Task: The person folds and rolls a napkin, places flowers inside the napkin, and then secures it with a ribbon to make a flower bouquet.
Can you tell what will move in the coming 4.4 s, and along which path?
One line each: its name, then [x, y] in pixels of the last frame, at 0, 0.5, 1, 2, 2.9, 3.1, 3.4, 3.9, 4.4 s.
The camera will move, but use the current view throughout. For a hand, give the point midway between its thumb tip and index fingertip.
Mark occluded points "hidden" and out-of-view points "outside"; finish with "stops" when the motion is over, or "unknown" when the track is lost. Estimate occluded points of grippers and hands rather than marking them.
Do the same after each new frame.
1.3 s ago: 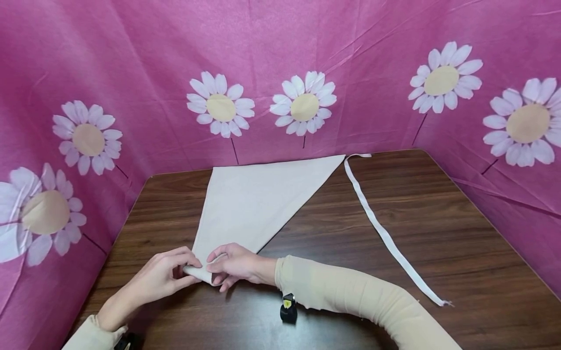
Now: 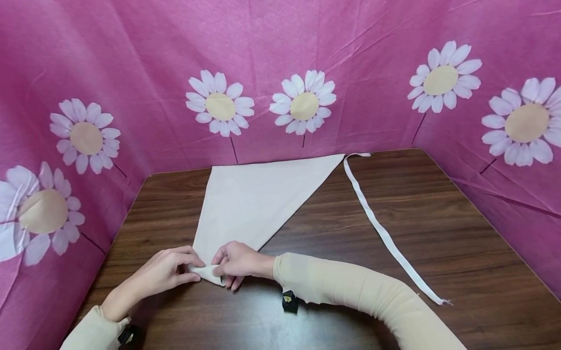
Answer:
left hand: [204, 277] [209, 275] [213, 274] [219, 267] [222, 267] [222, 265] [224, 262] stops
right hand: [216, 275] [221, 286] [230, 271] [232, 276] [236, 267] [236, 270] [239, 280] [236, 272] [242, 271]

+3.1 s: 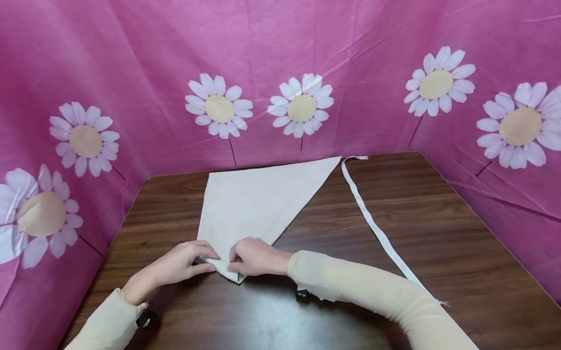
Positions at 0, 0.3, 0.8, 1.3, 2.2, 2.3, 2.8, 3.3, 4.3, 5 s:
left hand: [221, 267] [223, 264] [221, 262] [220, 261] [225, 260] [225, 259] [224, 269] [227, 262] [234, 265] [245, 257]
right hand: [234, 272] [238, 281] [235, 274] [241, 273] [241, 277] [242, 273] [244, 268] [242, 272] [251, 262] [253, 269]

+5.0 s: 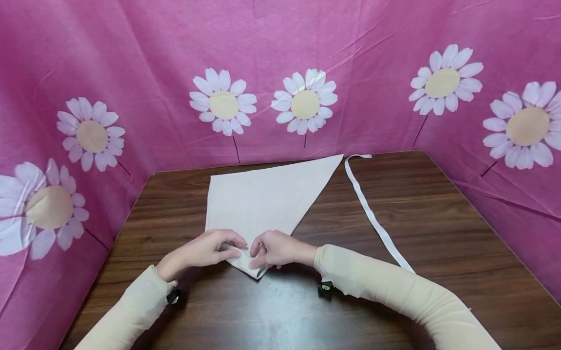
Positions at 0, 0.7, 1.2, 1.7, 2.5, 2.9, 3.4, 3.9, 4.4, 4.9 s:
cream cloth napkin: [259, 209] [262, 210] [264, 210] [266, 210] [270, 212] [275, 213] stops
left hand: [247, 253] [242, 256] [247, 257] [254, 254] [259, 260] [269, 256] [276, 249] [277, 248] [275, 260] [277, 252]
right hand: [255, 265] [259, 264] [263, 264] [265, 266] [279, 266] [289, 263] [298, 262] [302, 265] [298, 264] [295, 268]

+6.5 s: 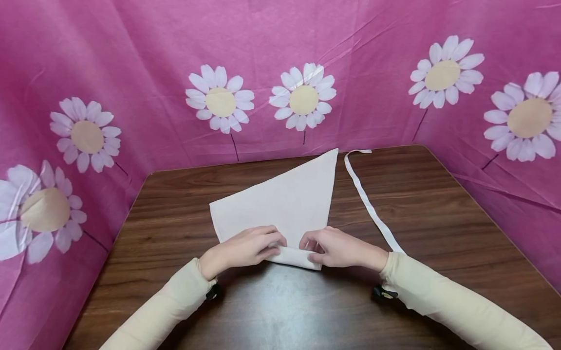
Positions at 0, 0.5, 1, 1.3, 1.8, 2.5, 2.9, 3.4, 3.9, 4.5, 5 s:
cream cloth napkin: [281, 212] [282, 212] [283, 213] [286, 214] [288, 215] [290, 217] [291, 219] [291, 219] [292, 218] stops
left hand: [288, 251] [287, 257] [295, 252] [299, 252] [297, 255] [302, 259] [306, 254] [301, 255] [301, 263] [310, 252] [309, 258]
right hand: [312, 257] [314, 248] [315, 257] [316, 256] [322, 249] [323, 259] [329, 259] [328, 244] [330, 240] [335, 256] [332, 235]

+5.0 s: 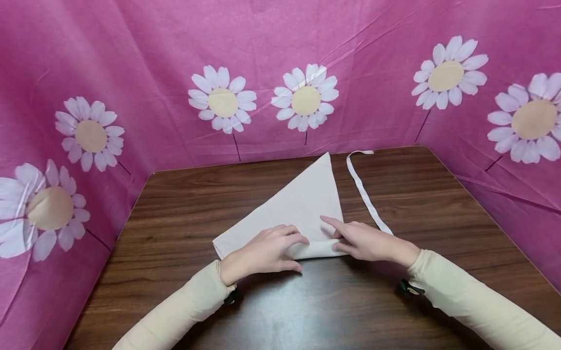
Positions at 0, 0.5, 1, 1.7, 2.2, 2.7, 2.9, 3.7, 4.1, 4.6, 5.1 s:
left hand: [310, 259] [305, 253] [306, 249] [308, 247] [308, 254] [305, 251] [305, 248] [307, 245] [305, 242] stops
right hand: [333, 236] [339, 227] [348, 249] [349, 238] [347, 234] [346, 229] [339, 239] [336, 234] [337, 225] [340, 216] [340, 218]

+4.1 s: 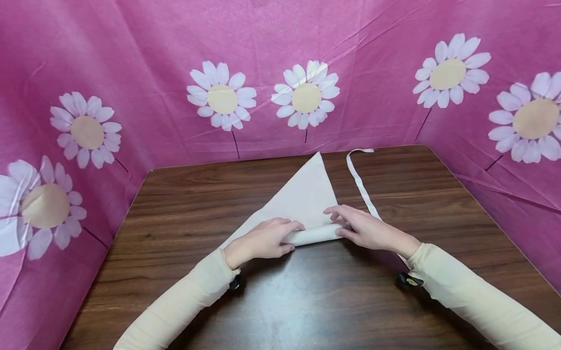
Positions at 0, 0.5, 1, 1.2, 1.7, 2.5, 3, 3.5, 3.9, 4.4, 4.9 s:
left hand: [304, 241] [304, 238] [304, 237] [307, 235] [306, 239] [304, 231] [298, 230] [306, 232] [305, 229] [299, 230] [294, 230]
right hand: [337, 224] [341, 215] [341, 217] [342, 218] [348, 215] [337, 228] [336, 223] [336, 219] [335, 230] stops

